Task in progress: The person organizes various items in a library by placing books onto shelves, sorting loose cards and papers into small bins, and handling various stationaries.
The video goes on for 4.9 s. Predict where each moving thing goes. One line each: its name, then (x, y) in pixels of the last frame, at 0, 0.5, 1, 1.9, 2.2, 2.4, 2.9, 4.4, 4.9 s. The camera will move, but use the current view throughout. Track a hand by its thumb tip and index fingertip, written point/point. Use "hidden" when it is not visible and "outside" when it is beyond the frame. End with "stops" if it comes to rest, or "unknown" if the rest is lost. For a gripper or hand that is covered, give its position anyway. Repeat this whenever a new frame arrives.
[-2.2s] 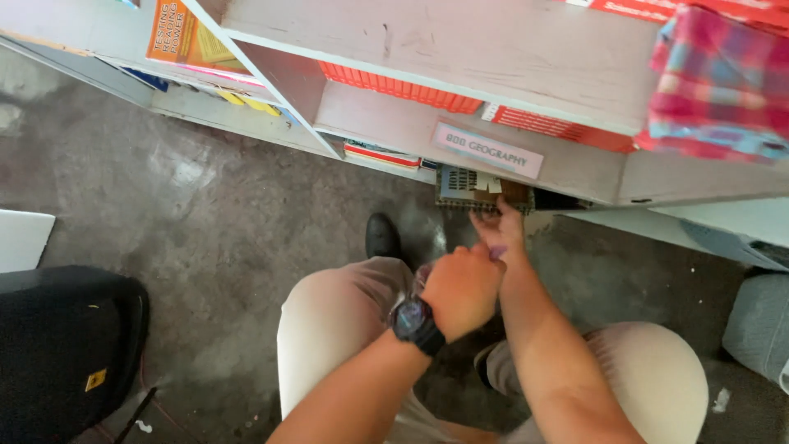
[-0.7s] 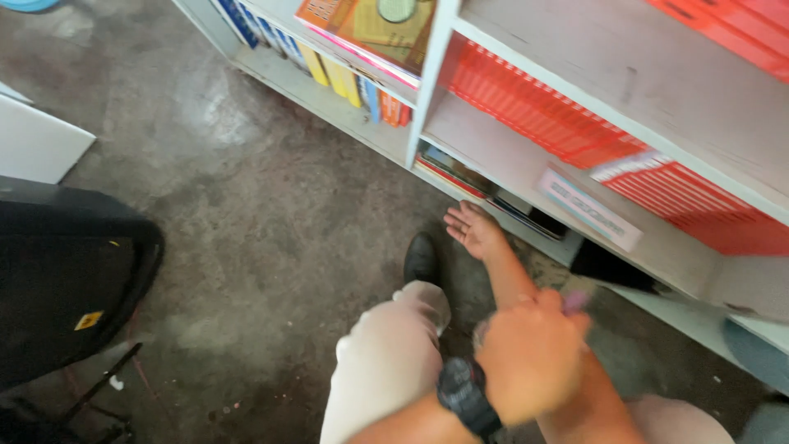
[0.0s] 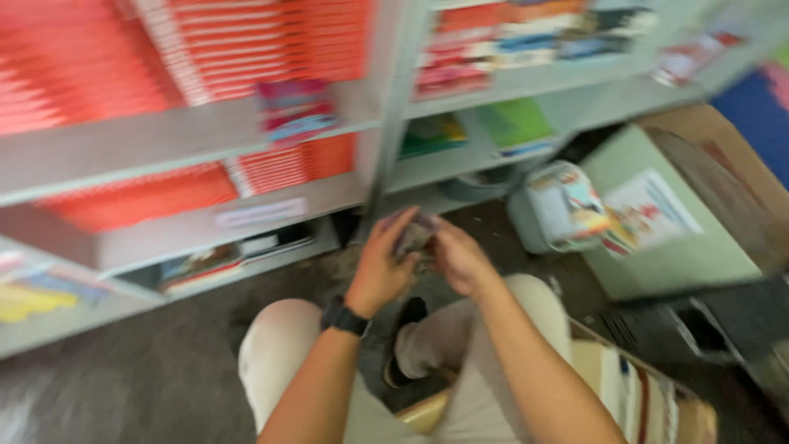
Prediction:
purple and beige cloth: (415, 238) (437, 262) (534, 287) (575, 329) (551, 334) (588, 376) (551, 393) (463, 255) (498, 239)
wooden crate of folders: (635, 397) (635, 397) (633, 421) (695, 422) (718, 442) outside outside (755, 415) (755, 415)
left hand: (415, 258)/(416, 206) (434, 267)/(431, 258) (536, 287)/(534, 281) (580, 323)/(576, 305) (556, 325)/(546, 327) (589, 367)/(580, 370) (554, 386)/(550, 382) (476, 255)/(475, 244) (447, 399)/(441, 414)
right hand: (427, 224)/(422, 217) (450, 251)/(447, 238) (505, 339)/(536, 320) (586, 409)/(614, 377) outside/(642, 428) (623, 437)/(650, 417) (623, 399)/(634, 407) (470, 258)/(475, 226) (505, 243)/(505, 226)

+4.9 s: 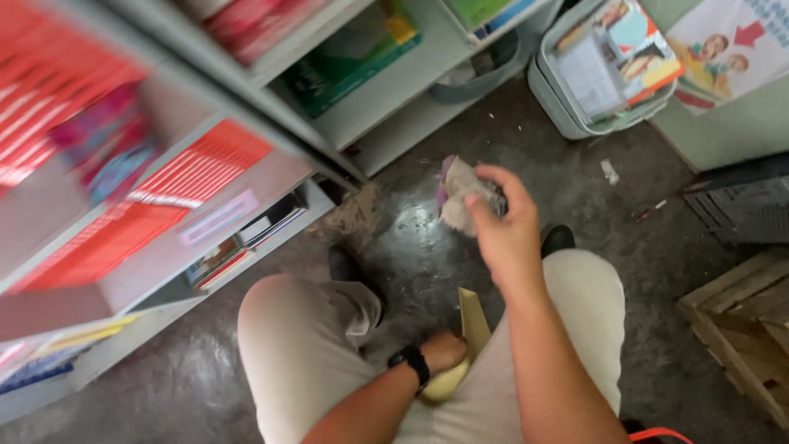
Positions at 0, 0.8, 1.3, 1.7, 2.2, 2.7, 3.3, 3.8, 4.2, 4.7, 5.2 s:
purple and beige cloth: (465, 195) (695, 137) (706, 151) (710, 120) (756, 157) (694, 32) (700, 6) outside outside (613, 66) (557, 137)
yellow plastic stool: (456, 358) (546, 318) (515, 324) (590, 318) (600, 299) (616, 289) stops
pale green basket with cards and stationery: (607, 64) (607, 64) (607, 64) (607, 64) (607, 64) (607, 64) (582, 85) (584, 136) (573, 181) (587, 172) (588, 162)
pale green basket with Word Factory box: (570, 109) hidden hidden hidden hidden hidden (579, 106) (586, 168) (571, 202) (587, 191) (602, 179)
left hand: (466, 344)/(465, 354) (552, 300)/(541, 302) (530, 299)/(516, 298) (597, 293)/(593, 293) (607, 253)/(592, 259) (692, 39)/outside (679, 21)/outside (656, 17)/outside (662, 9)/outside (620, 76)/(599, 79) (561, 129)/(539, 121)
right hand: (474, 199)/(476, 172) (710, 144)/(728, 114) (726, 155)/(744, 139) (726, 124)/(720, 102) (773, 161)/outside outside/(758, 50) (583, 149)/(585, 152) (594, 188)/(593, 199) (615, 227)/(631, 234) (639, 211)/(647, 214) (633, 183)/(640, 186)

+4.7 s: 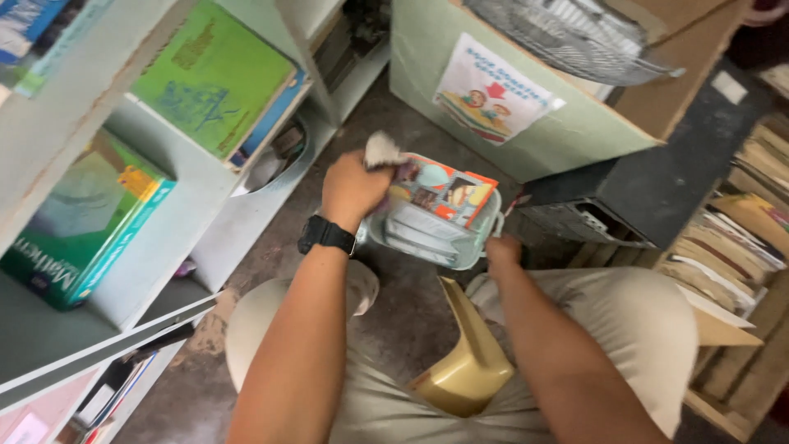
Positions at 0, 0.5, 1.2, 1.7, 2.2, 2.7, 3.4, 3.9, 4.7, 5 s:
purple and beige cloth: (385, 155) (383, 202) (353, 146) (321, 137) (281, 243) (339, 228) (327, 204) (348, 242) stops
pale green basket with cards and stationery: (432, 212) (425, 212) (432, 166) (413, 159) (339, 259) (388, 246) (390, 237) (396, 242) stops
pale green basket with Word Factory box: (434, 234) (436, 209) (440, 167) stops
stack of white papers: (424, 233) (424, 233) (424, 233) (424, 233) (424, 233) (424, 233) (424, 233) (384, 248) (369, 242) (368, 240)
left hand: (392, 168)/(380, 167) (381, 198)/(362, 189) (350, 152)/(341, 143) (315, 152)/(307, 134) (275, 236)/(268, 237) (336, 238)/(331, 221) (347, 219)/(319, 191) (356, 223)/(342, 216) (337, 211)/(333, 190) (340, 210)/(335, 190)
right hand: (484, 240)/(495, 235) (467, 220)/(477, 218) (497, 136)/(497, 134) (489, 121)/(485, 119) (389, 252)/(391, 250) (432, 256)/(435, 257) (438, 225)/(436, 220) (421, 237)/(424, 229) (387, 286)/(391, 270) (379, 292)/(386, 276)

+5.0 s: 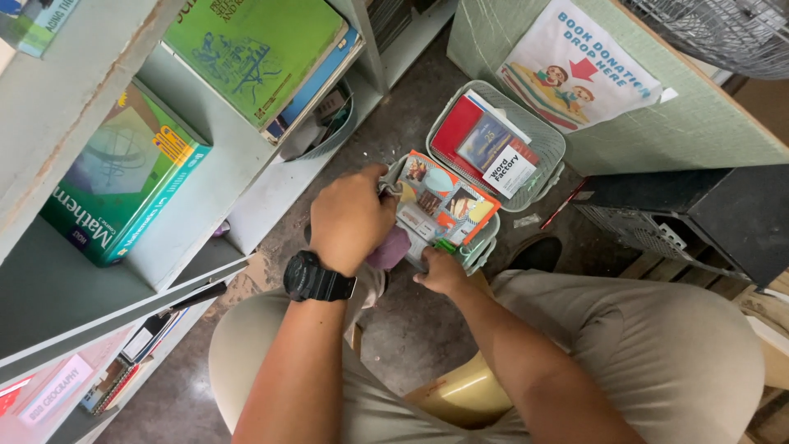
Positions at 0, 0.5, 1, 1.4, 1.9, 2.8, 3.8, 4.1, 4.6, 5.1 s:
purple and beige cloth: (390, 234) (391, 236) (390, 241) (387, 241) (377, 229) (452, 251) (434, 262) (434, 260) (447, 246) (409, 258)
orange card with hearts and photos: (446, 197) (444, 198) (424, 250) (424, 255) (426, 221) (499, 135) (580, 177) (600, 190) outside (750, 387)
left hand: (391, 200)/(387, 175) (389, 201)/(386, 175) (388, 202)/(387, 177) (384, 202)/(384, 179) (373, 184)/(367, 178) (491, 188)/(464, 144) (487, 222)/(492, 193) (485, 221)/(493, 196) (500, 212)/(498, 173) (451, 228)/(448, 203)
right hand: (415, 277)/(424, 261) (463, 218)/(479, 206) (424, 267)/(426, 257) (419, 285)/(420, 266) (450, 226)/(449, 211) (492, 238)/(516, 198) (580, 203)/(588, 189) (607, 201)/(630, 171) outside (741, 415)/(753, 393)

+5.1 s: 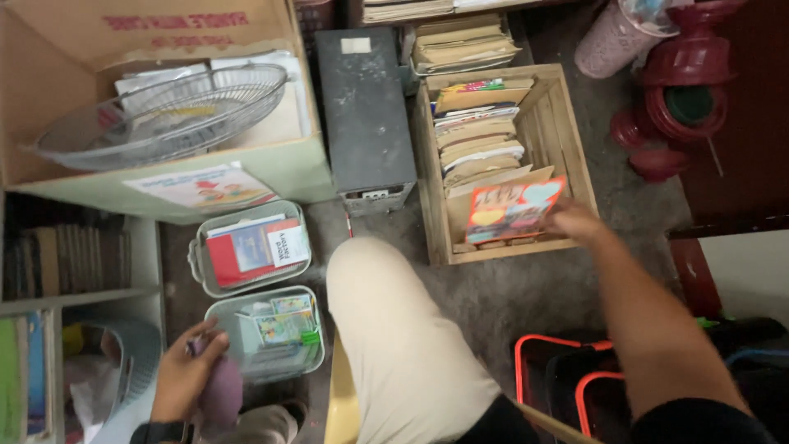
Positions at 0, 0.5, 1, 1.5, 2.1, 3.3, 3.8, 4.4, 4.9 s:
purple and beige cloth: (219, 385) (226, 393) (206, 382) (132, 342) (125, 370) (148, 363) (144, 370) (152, 368) (155, 364)
orange card with hearts and photos: (513, 211) (480, 223) (450, 225) stops
bunch of trading cards: (285, 321) (285, 321) (285, 321) (285, 321) (273, 319) (225, 341) (193, 375) stops
left hand: (225, 337)/(217, 321) (229, 346)/(221, 333) (208, 338)/(195, 321) (130, 351)/(127, 330) (108, 380)/(100, 347) (134, 374)/(127, 338) (131, 379)/(126, 344) (138, 376)/(132, 343) (150, 373)/(139, 341)
right hand: (537, 226)/(531, 207) (494, 218)/(501, 211) (405, 186)/(402, 175) (243, 270)/(239, 268) (307, 302)/(300, 298) (279, 356)/(274, 337) (276, 359)/(285, 321) (294, 362)/(294, 346) (287, 359)/(288, 353)

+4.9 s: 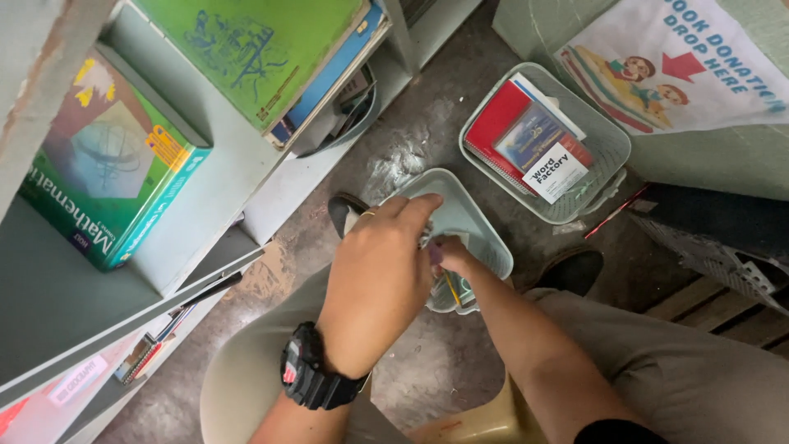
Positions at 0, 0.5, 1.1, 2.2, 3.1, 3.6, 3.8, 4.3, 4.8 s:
purple and beige cloth: (432, 249) (423, 243) (428, 237) (429, 282) (430, 267) (430, 272) (433, 293) (457, 324) (430, 220)
thin metal rod: hidden hidden (459, 263) (491, 219) (476, 215) (477, 210) (480, 184) (508, 225) (473, 194)
left hand: (420, 252)/(437, 202) (408, 242)/(427, 196) (411, 228)/(433, 193) (477, 208)/(486, 160) (464, 183)/(480, 147) (466, 191)/(483, 150) (492, 222)/(513, 183) (533, 284)/(559, 273) (425, 139)/(426, 137)
right hand: (418, 246)/(418, 236) (436, 243)/(432, 236) (448, 271)/(450, 258) (489, 262)/(476, 245) (500, 264)/(482, 246) (503, 258)/(491, 240) (506, 236)/(494, 210) (515, 215)/(516, 198) (565, 260)/(524, 238)

